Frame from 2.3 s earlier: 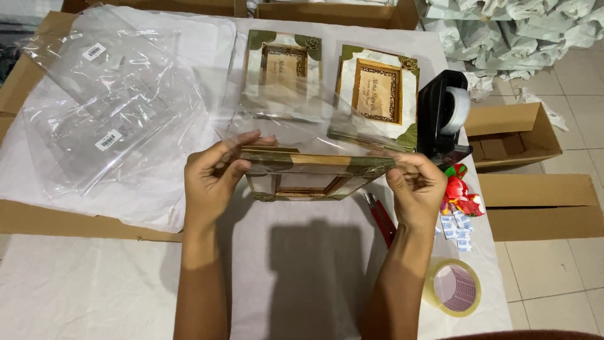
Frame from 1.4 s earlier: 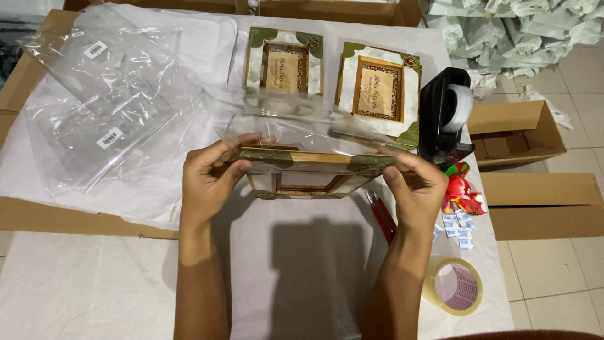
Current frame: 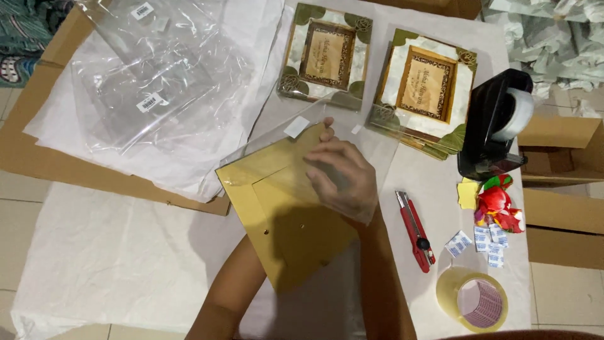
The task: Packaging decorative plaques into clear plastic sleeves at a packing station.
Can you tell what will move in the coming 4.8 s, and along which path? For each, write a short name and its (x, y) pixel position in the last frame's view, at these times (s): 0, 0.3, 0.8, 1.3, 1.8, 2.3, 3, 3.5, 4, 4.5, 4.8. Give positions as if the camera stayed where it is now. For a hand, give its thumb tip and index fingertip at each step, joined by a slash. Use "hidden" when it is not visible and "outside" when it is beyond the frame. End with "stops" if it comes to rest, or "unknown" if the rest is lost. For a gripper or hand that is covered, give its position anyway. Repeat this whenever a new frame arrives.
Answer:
white photo frame plaque with green corners: (288, 203) (286, 206) (301, 202) (335, 178) (344, 177) (340, 179) (340, 181) (335, 180) stops
clear plastic sleeve with barcode label: (321, 156) (320, 155) (358, 139) (326, 139) (338, 129) (342, 128) (344, 136) (334, 138) stops
left hand: (299, 145)/(322, 129) (292, 147)/(310, 127) (276, 124)/(295, 99) (264, 122)/(271, 94) (278, 123)/(285, 94) (293, 136)/(295, 109) (292, 146)/(293, 118) (284, 146)/(286, 120) (292, 141)/(293, 109) (295, 143)/(293, 106) (295, 148)/(292, 107)
right hand: (309, 168)/(308, 151) (303, 173)/(299, 152) (373, 196)/(370, 174) (401, 216)/(403, 194) (411, 218)/(426, 197) (418, 218)/(431, 197) (416, 230)/(419, 211) (408, 228)/(418, 210) (421, 216)/(421, 203) (412, 225)/(419, 206) (416, 227)/(421, 210)

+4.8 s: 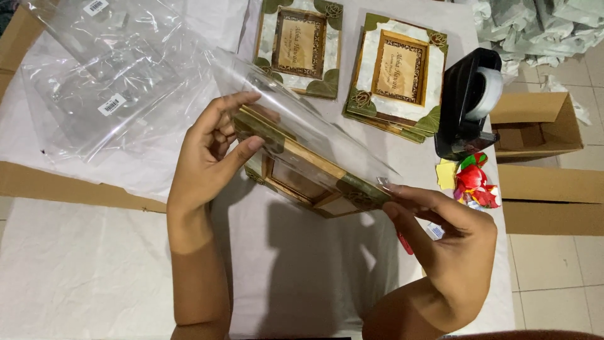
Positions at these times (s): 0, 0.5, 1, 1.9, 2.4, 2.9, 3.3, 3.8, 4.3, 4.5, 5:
white photo frame plaque with green corners: (307, 169) (305, 171) (308, 171) (292, 200) (295, 203) (294, 192) (296, 192) (297, 193) (298, 188) stops
clear plastic sleeve with barcode label: (302, 121) (304, 125) (306, 122) (260, 120) (251, 116) (269, 92) (290, 79) (292, 88) (334, 86) (333, 85) (304, 87)
left hand: (263, 138)/(257, 96) (261, 142)/(255, 107) (266, 142)/(263, 107) (176, 185)/(192, 91) (230, 179)/(197, 110) (253, 189)/(209, 95) (237, 177)/(214, 167) (239, 178)/(237, 155) (235, 174)/(240, 164) (232, 184)/(230, 186) (233, 180)/(235, 179)
right hand: (390, 209)/(394, 192) (384, 216)/(392, 200) (388, 211)/(394, 197) (383, 225)/(387, 213) (382, 231)/(382, 216) (374, 216)/(389, 199) (378, 210)/(392, 198) (376, 213)/(394, 202) (371, 217)/(394, 201) (373, 215)/(393, 202) (376, 209)/(390, 199)

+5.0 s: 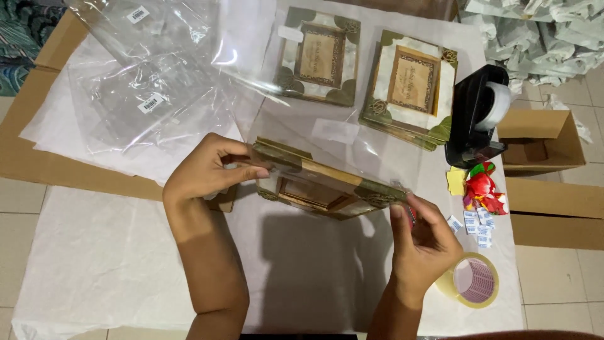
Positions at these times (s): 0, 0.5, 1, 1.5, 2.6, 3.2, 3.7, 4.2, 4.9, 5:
white photo frame plaque with green corners: (324, 183) (325, 180) (323, 180) (323, 179) (322, 193) (290, 217) (289, 214) (289, 225) (345, 215) (340, 207)
clear plastic sleeve with barcode label: (335, 93) (341, 85) (338, 91) (333, 84) (327, 101) (227, 164) (151, 172) (142, 194) (402, 123) (392, 108)
left hand: (266, 174)/(267, 173) (266, 163)/(272, 144) (265, 166)/(271, 151) (265, 162)/(270, 144) (268, 160)/(265, 140) (244, 133)/(259, 139) (246, 130)/(258, 113) (239, 144)/(264, 150) (290, 165)/(293, 150) (293, 157)/(289, 147)
right hand: (396, 205)/(409, 196) (394, 206)/(409, 192) (391, 207)/(404, 197) (388, 197)/(403, 191) (387, 210)/(396, 198) (255, 269)/(255, 279) (247, 276)/(243, 279) (264, 292)/(248, 293) (406, 234)/(414, 221) (411, 208)/(416, 196)

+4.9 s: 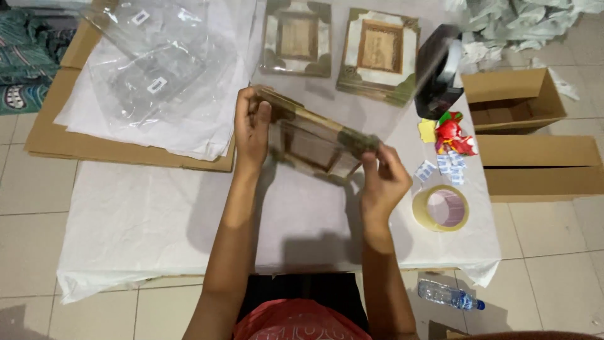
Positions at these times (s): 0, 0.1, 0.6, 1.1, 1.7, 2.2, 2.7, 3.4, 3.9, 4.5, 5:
white photo frame plaque with green corners: (313, 140) (311, 137) (305, 112) (300, 123) (301, 128) (303, 120) (302, 124) (304, 124) (304, 131) (309, 118) (292, 110)
clear plastic sleeve with barcode label: (344, 57) (337, 48) (310, 1) (299, 33) (299, 39) (297, 31) (287, 44) (288, 41) (282, 43) (276, 37) (242, 43)
left hand: (264, 98)/(266, 90) (266, 93)/(263, 88) (267, 78)/(262, 68) (266, 83)/(267, 83) (267, 89)/(269, 91) (263, 87)/(265, 86) (280, 84)/(272, 83) (357, 76)/(337, 80) (355, 85)/(329, 98) (245, 81)/(237, 77) (252, 76)/(251, 76)
right hand: (365, 151)/(372, 143) (369, 134)/(374, 126) (361, 84)/(366, 76) (343, 83)/(343, 81) (344, 92)/(342, 95) (324, 105)/(335, 97) (328, 111)/(326, 106) (324, 120)/(325, 105) (324, 122)/(324, 111) (332, 115)/(332, 103) (336, 132)/(333, 116)

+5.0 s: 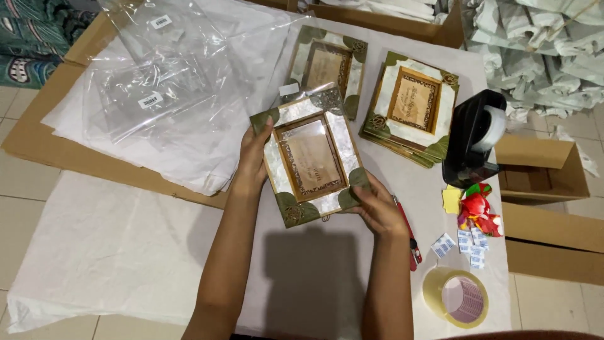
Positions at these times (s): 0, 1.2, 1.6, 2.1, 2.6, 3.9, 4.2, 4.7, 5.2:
white photo frame plaque with green corners: (311, 157) (320, 159) (323, 156) (323, 158) (329, 155) (326, 137) (327, 134) (330, 137) (333, 138)
clear plastic sleeve with barcode label: (269, 76) (279, 79) (283, 80) (285, 81) (296, 79) (273, 77) (273, 74) (274, 74) (278, 75)
left hand: (273, 114)/(272, 110) (299, 125)/(272, 115) (313, 141)/(315, 109) (318, 146)/(330, 123) (271, 113)/(257, 105) (297, 120)/(285, 110) (313, 124)/(256, 105) (328, 121)/(337, 89) (335, 129)/(345, 101)
right hand: (355, 189)/(353, 169) (359, 185)/(358, 171) (358, 185)/(359, 175) (359, 185)/(360, 175) (367, 185)/(369, 178) (359, 180)/(366, 178) (357, 180)/(364, 178) (354, 179)/(357, 172) (353, 178)/(357, 175)

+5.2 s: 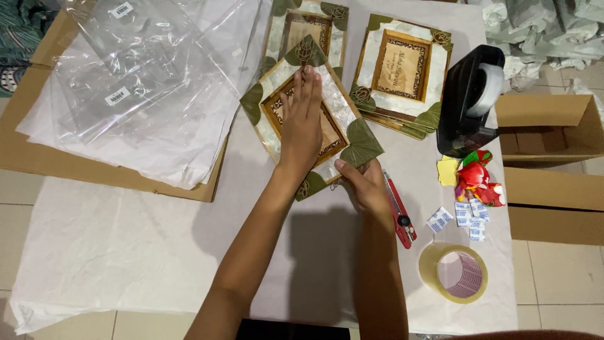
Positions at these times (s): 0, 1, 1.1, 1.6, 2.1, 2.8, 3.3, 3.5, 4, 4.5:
white photo frame plaque with green corners: (311, 119) (316, 124) (315, 125) (300, 133) (309, 147) (317, 135) stops
clear plastic sleeve with barcode label: (241, 55) (255, 60) (254, 61) (275, 55) (309, 63) (327, 60) (325, 62) stops
left hand: (314, 108)/(319, 76) (268, 110)/(269, 105) (268, 111)/(269, 107) (258, 106)/(260, 102) (276, 113)/(271, 95) (267, 123)/(267, 121) (265, 129)/(265, 124) (266, 130)/(269, 130) (265, 127)/(268, 135) (262, 124)/(271, 133)
right hand: (335, 160)/(339, 157) (357, 162)/(364, 155) (356, 162)/(362, 155) (392, 144)/(374, 126) (351, 145)/(365, 122) (362, 140)/(372, 126) (359, 142)/(371, 130) (360, 140)/(368, 130) (362, 139)/(363, 137) (363, 140)/(364, 136)

